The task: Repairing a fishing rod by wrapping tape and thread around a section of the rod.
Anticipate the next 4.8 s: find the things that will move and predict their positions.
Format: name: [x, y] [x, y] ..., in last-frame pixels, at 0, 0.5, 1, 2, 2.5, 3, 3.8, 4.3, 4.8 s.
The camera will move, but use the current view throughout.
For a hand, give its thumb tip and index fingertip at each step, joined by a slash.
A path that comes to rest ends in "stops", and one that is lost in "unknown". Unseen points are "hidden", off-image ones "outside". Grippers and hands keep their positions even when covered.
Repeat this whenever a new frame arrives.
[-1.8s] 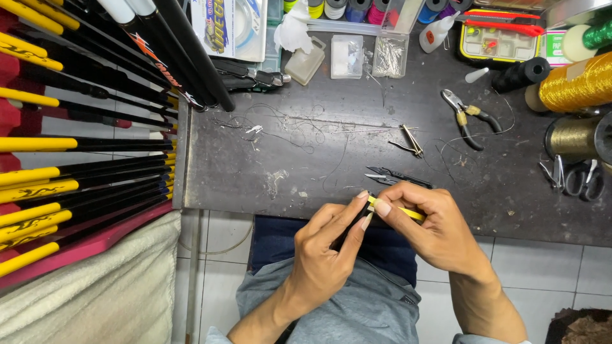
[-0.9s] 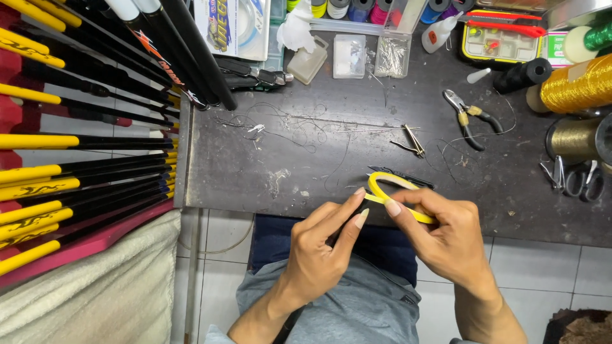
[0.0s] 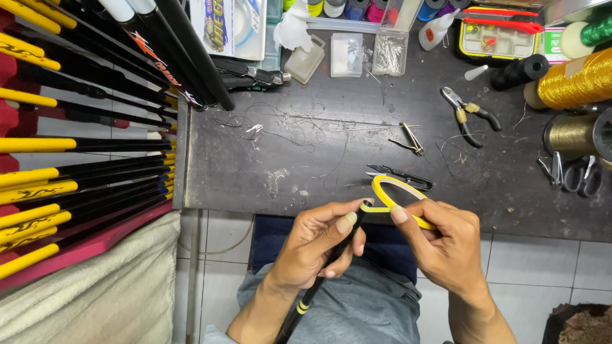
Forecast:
black telescopic fishing rod: [315, 286] [315, 285] [318, 286] [306, 305] [301, 305] [303, 306] [299, 286] [302, 269] [304, 269]
yellow tape roll: [404, 202] [400, 205] [394, 208] [381, 238] [375, 238] [376, 239] [376, 220] [351, 228] [366, 217]
black thread snips: [400, 178] [400, 178] [400, 178] [394, 185] [390, 192] [392, 221] [398, 166] [396, 161] [396, 161]
left hand: [347, 224]/[364, 202] [351, 222]/[374, 203] [365, 227]/[375, 231] [365, 235]/[366, 234] [359, 232]/[361, 232] [369, 238]/[367, 243] [361, 220]/[357, 227] [362, 205]/[356, 213] [362, 203]/[357, 213]
right hand: [397, 212]/[402, 227] [394, 214]/[395, 229] [385, 215]/[386, 228] [399, 186]/[402, 171] [389, 194]/[387, 180] [378, 232]/[397, 209] [376, 181]/[390, 159] [377, 216]/[390, 205] [344, 246]/[341, 235]

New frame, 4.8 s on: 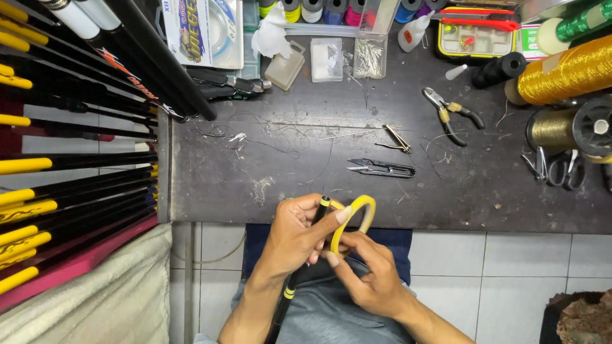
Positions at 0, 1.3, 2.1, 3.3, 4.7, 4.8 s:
black telescopic fishing rod: [293, 281] [314, 281] [326, 271] [350, 262] [325, 283] [325, 281]
yellow tape roll: [352, 226] [406, 177] stops
left hand: [348, 212]/[343, 221] [320, 182]/[352, 182] [313, 263]/[328, 260] [351, 251]/[362, 258] [360, 226]/[376, 225] [359, 225]/[373, 228]
right hand: [333, 256]/[329, 244] [355, 208]/[342, 211] [383, 167]/[375, 180] [420, 151]/[400, 158] [380, 219]/[365, 213] [376, 219]/[363, 213]

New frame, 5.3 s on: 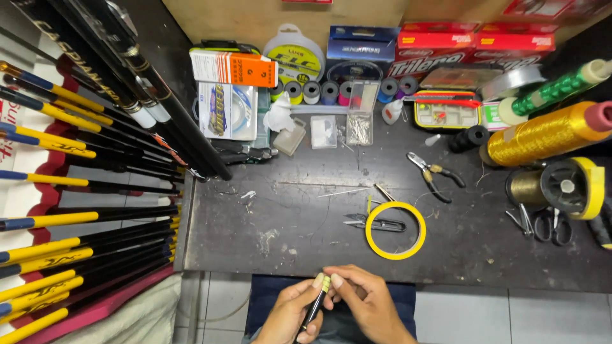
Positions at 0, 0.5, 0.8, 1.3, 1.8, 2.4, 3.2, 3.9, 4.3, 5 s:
black telescopic fishing rod: [314, 310] [317, 308] [328, 310] [344, 303] [348, 290] [323, 319] [310, 311] [302, 327] outside outside
yellow tape roll: [395, 230] [395, 230] [395, 230] [395, 230] [395, 230] [395, 230] [407, 224] [405, 231] [410, 231] [405, 217]
left hand: [323, 277]/[330, 298] [326, 279]/[338, 287] [344, 274]/[350, 292] [350, 283]/[364, 284] [342, 272]/[331, 315] [367, 229]/[369, 208] [350, 224]/[350, 211] [345, 235]/[348, 224] [350, 237]/[352, 221] [367, 217]/[368, 197]
right hand: [334, 280]/[321, 272] [337, 276]/[326, 269] [354, 264]/[344, 258] [386, 232]/[378, 235] [398, 203]/[393, 207] [382, 201]/[371, 202] [379, 232]/[393, 244] [427, 236]/[419, 207] [431, 227]/[416, 217] [416, 200]/[407, 203]

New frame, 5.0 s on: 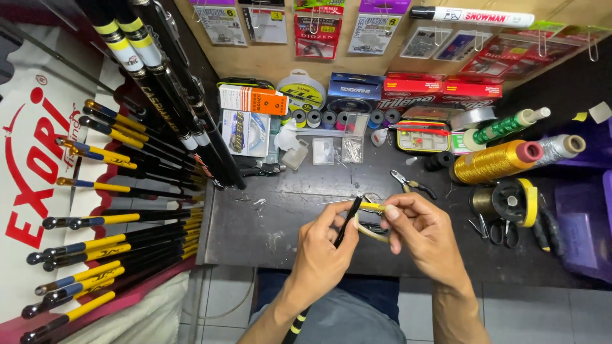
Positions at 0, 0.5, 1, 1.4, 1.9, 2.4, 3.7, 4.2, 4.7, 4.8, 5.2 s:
black telescopic fishing rod: [303, 313] [301, 326] [340, 253] [340, 252] [342, 254] [338, 254] [320, 296] [320, 299] [312, 297] [313, 299] [308, 290]
yellow tape roll: [382, 222] [386, 228] [387, 226] [387, 226] [389, 228] [397, 219] [401, 225] [394, 225] [377, 231] [366, 230] [334, 185]
left hand: [355, 221]/[356, 207] [358, 229]/[358, 208] [362, 233]/[361, 208] [362, 233]/[363, 208] [363, 234]/[364, 209] [359, 233]/[360, 208] [350, 241]/[365, 223] [356, 241]/[372, 244] [357, 223]/[359, 234] [353, 216]/[353, 215] [326, 195]/[334, 197]
right hand: [388, 210]/[382, 212] [380, 217]/[380, 224] [377, 219]/[380, 228] [377, 219]/[380, 228] [378, 220]/[381, 229] [389, 224]/[388, 222] [394, 233]/[407, 259] [386, 232]/[399, 255] [379, 233]/[375, 209] [368, 231]/[363, 200] [338, 254]/[337, 269]

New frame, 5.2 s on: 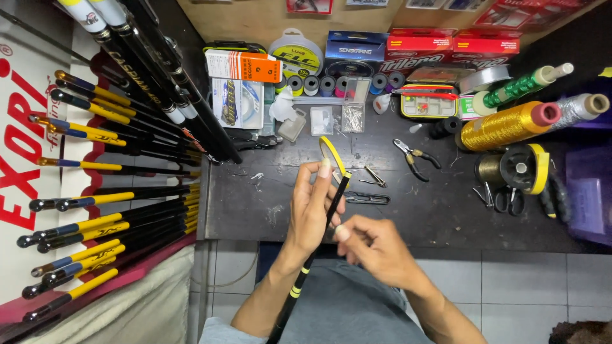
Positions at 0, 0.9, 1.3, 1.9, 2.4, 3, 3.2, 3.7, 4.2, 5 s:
black telescopic fishing rod: [307, 266] [313, 262] [325, 261] [327, 261] [326, 271] [312, 287] [305, 289] [298, 312] [299, 316] [312, 299]
yellow tape roll: [332, 158] [363, 174] [369, 146] [374, 156] [381, 168] [359, 198] [353, 210] [340, 230] [348, 242] [354, 213]
left hand: [324, 168]/[333, 170] [319, 197]/[324, 197] [328, 252]/[342, 253] [326, 261]/[340, 241] [320, 276]/[337, 252] [327, 260]/[338, 252] [326, 252]/[339, 245] [332, 263]/[349, 250] [335, 272]/[353, 256] [337, 260]/[355, 256]
right hand: [338, 229]/[337, 243] [334, 206]/[323, 226] [355, 191]/[343, 220] [363, 199]/[347, 218] [416, 150]/[403, 140] [383, 180]/[372, 183] [370, 195]/[358, 197] [358, 240]/[348, 235] [360, 253]/[350, 249] [383, 206]/[372, 204]

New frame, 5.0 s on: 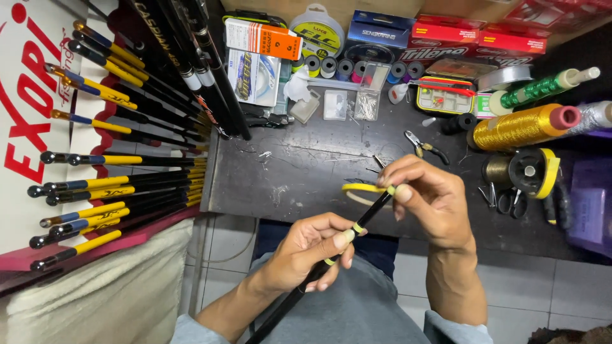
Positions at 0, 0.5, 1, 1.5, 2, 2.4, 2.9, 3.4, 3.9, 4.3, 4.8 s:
black telescopic fishing rod: [318, 272] [309, 270] [299, 267] [308, 262] [309, 266] [310, 266] [301, 267] [289, 265] [298, 270] [302, 276] [304, 278]
yellow tape roll: [368, 193] [364, 183] [399, 191] [402, 191] [397, 194] [392, 196] [370, 199] [346, 194] [352, 201] [365, 214] [372, 217]
black thread snips: [361, 183] [361, 183] [361, 183] [361, 183] [361, 183] [361, 183] [361, 183] [366, 184] [389, 172] [397, 197] [401, 199]
left hand: [346, 238]/[363, 236] [369, 215]/[359, 202] [349, 194]/[347, 183] [348, 200]/[359, 201] [354, 207]/[364, 203] [356, 207]/[371, 210] [362, 202]/[364, 202] [339, 197]/[342, 197] [356, 205]/[357, 206] [364, 212]/[360, 219] [369, 217]/[364, 220]
right hand: [399, 188]/[387, 186] [380, 179]/[371, 177] [393, 196]/[395, 215] [393, 194]/[403, 218] [389, 195]/[396, 218] [385, 197]/[392, 220] [387, 201]/[377, 216] [372, 196]/[372, 183] [392, 181]/[393, 170] [390, 213]/[400, 193] [387, 209]/[425, 195]

